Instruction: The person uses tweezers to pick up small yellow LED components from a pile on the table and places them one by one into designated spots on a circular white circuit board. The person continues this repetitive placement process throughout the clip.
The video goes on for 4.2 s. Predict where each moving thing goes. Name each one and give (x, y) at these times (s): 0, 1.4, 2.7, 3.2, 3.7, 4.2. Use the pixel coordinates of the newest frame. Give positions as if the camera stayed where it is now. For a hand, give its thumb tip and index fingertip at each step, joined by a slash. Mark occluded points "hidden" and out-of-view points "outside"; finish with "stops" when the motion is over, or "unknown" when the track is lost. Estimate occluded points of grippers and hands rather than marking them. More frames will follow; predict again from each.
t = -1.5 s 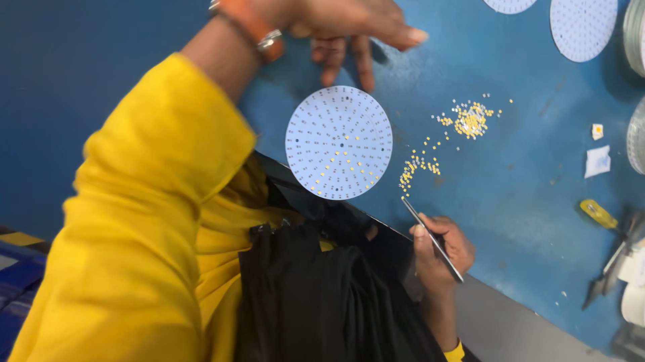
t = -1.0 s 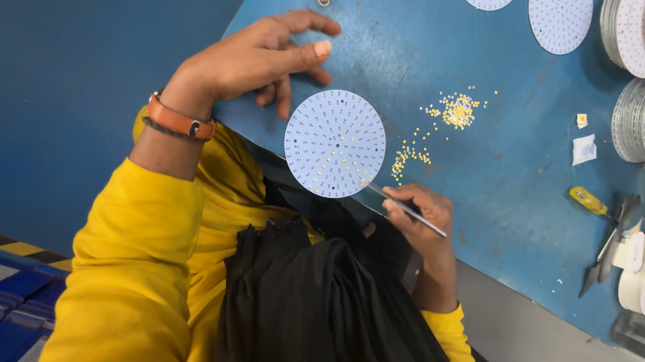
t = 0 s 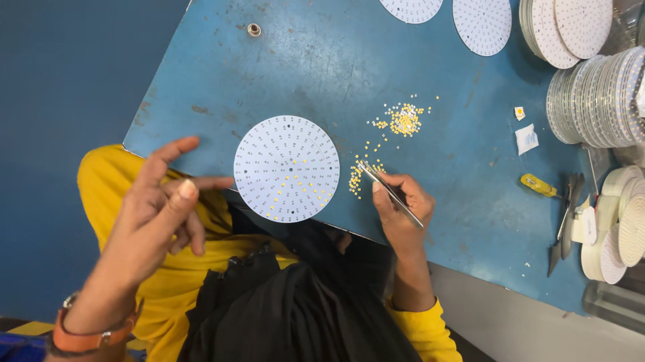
metal tweezers: (393, 197) (323, 247) (379, 202) (381, 202) (374, 206) (376, 205)
left hand: (189, 180)/(191, 143) (318, 39)/(333, 46) (312, 62)/(323, 66) (312, 66)/(322, 68) stops
right hand: (376, 181)/(381, 176) (311, 228)/(321, 227) (363, 190)/(370, 184) (367, 189)/(374, 183) (357, 192)/(367, 186) (360, 193)/(367, 186)

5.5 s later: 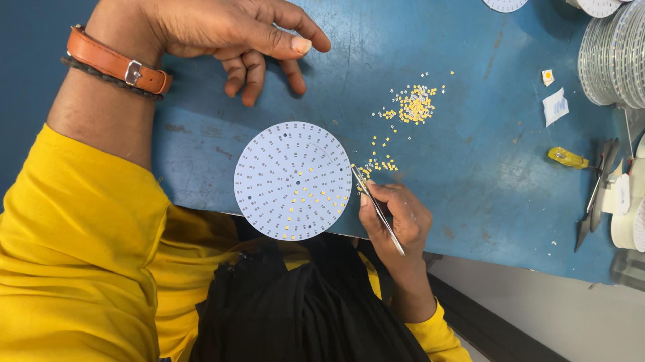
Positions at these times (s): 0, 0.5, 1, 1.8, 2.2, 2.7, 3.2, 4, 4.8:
metal tweezers: (379, 211) (392, 206) (387, 204) (386, 208) (385, 207) (386, 207) (388, 208) (389, 208) (395, 206)
right hand: (362, 194)/(374, 187) (374, 191)/(380, 184) (371, 192)/(376, 182) (368, 193)/(376, 187) (368, 195)/(376, 186) (368, 194)/(376, 184) (369, 195)/(377, 185) (370, 194)/(380, 184) (376, 191)/(383, 183)

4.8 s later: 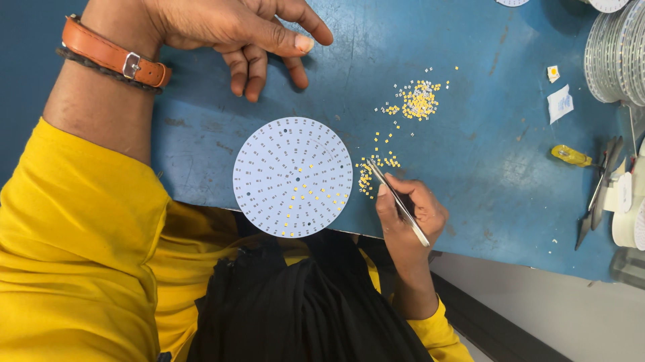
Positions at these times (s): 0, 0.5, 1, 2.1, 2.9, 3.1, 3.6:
metal tweezers: (398, 202) (399, 201) (397, 205) (441, 197) (367, 233) (395, 237) (404, 222)
left hand: (306, 44)/(319, 31) (304, 49)/(320, 31) (302, 52)/(319, 35) (309, 28)/(333, 20) (317, 40)/(325, 24) (311, 40)/(323, 27) (306, 43)/(317, 29)
right hand: (379, 186)/(386, 179) (381, 186)/(389, 178) (379, 187)/(386, 181) (452, 192)/(438, 196) (350, 223)/(357, 213) (376, 223)/(382, 212) (388, 207)/(397, 201)

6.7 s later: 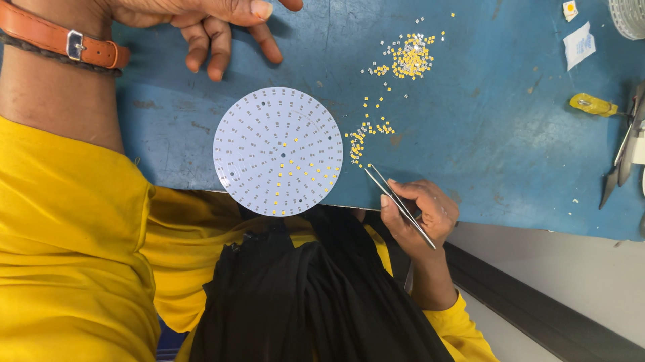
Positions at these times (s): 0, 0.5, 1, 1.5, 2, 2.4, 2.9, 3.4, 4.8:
metal tweezers: (401, 207) (404, 208) (404, 209) (460, 181) (434, 210) (341, 194) (319, 189) (406, 151) (322, 201)
small yellow LED chip: (369, 166) (371, 167) (372, 166) (456, 159) (392, 172) (297, 148) (273, 148) hidden hidden
right hand: (384, 194)/(395, 183) (387, 195)/(398, 186) (388, 195)/(397, 187) (469, 177)/(460, 184) (421, 199)/(418, 196) (320, 184)/(327, 174) (294, 181)/(302, 167) (388, 136)/(395, 128) (300, 188)/(308, 177)

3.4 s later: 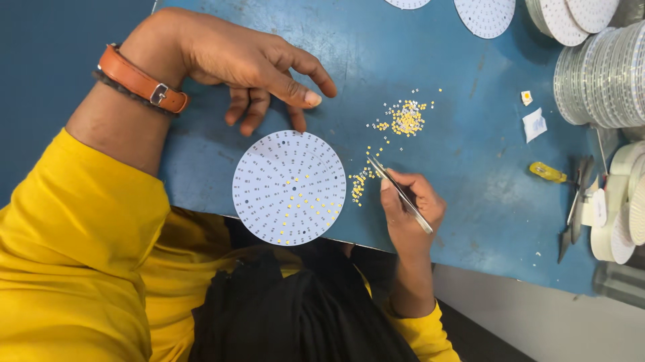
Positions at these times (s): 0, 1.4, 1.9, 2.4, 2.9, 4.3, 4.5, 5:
metal tweezers: (401, 195) (331, 230) (329, 215) (406, 188) (395, 188) (417, 194) (411, 185) (410, 180)
left hand: (312, 106)/(326, 89) (326, 110)/(339, 95) (322, 109)/(335, 94) (331, 115)/(340, 100) (323, 115)/(333, 100) stops
right hand: (387, 181)/(392, 175) (312, 217)/(321, 207) (306, 206)/(315, 196) (391, 170)/(395, 166) (379, 170)/(385, 163) (399, 176)/(402, 172) (400, 172)/(404, 167) (398, 165)/(403, 160)

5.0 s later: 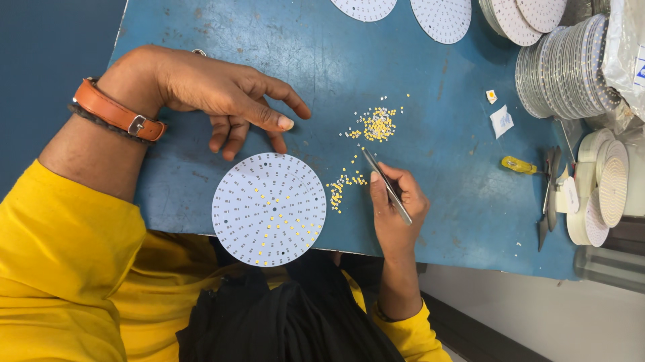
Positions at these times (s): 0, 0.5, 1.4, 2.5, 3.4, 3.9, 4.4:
metal tweezers: (387, 186) (368, 204) (318, 219) (387, 200) (307, 219) (368, 194) (389, 189)
right hand: (374, 172)/(379, 167) (350, 193)/(355, 186) (295, 220)/(299, 204) (370, 189)/(375, 181) (283, 215)/(289, 201) (347, 183)/(352, 176) (376, 175)/(382, 170)

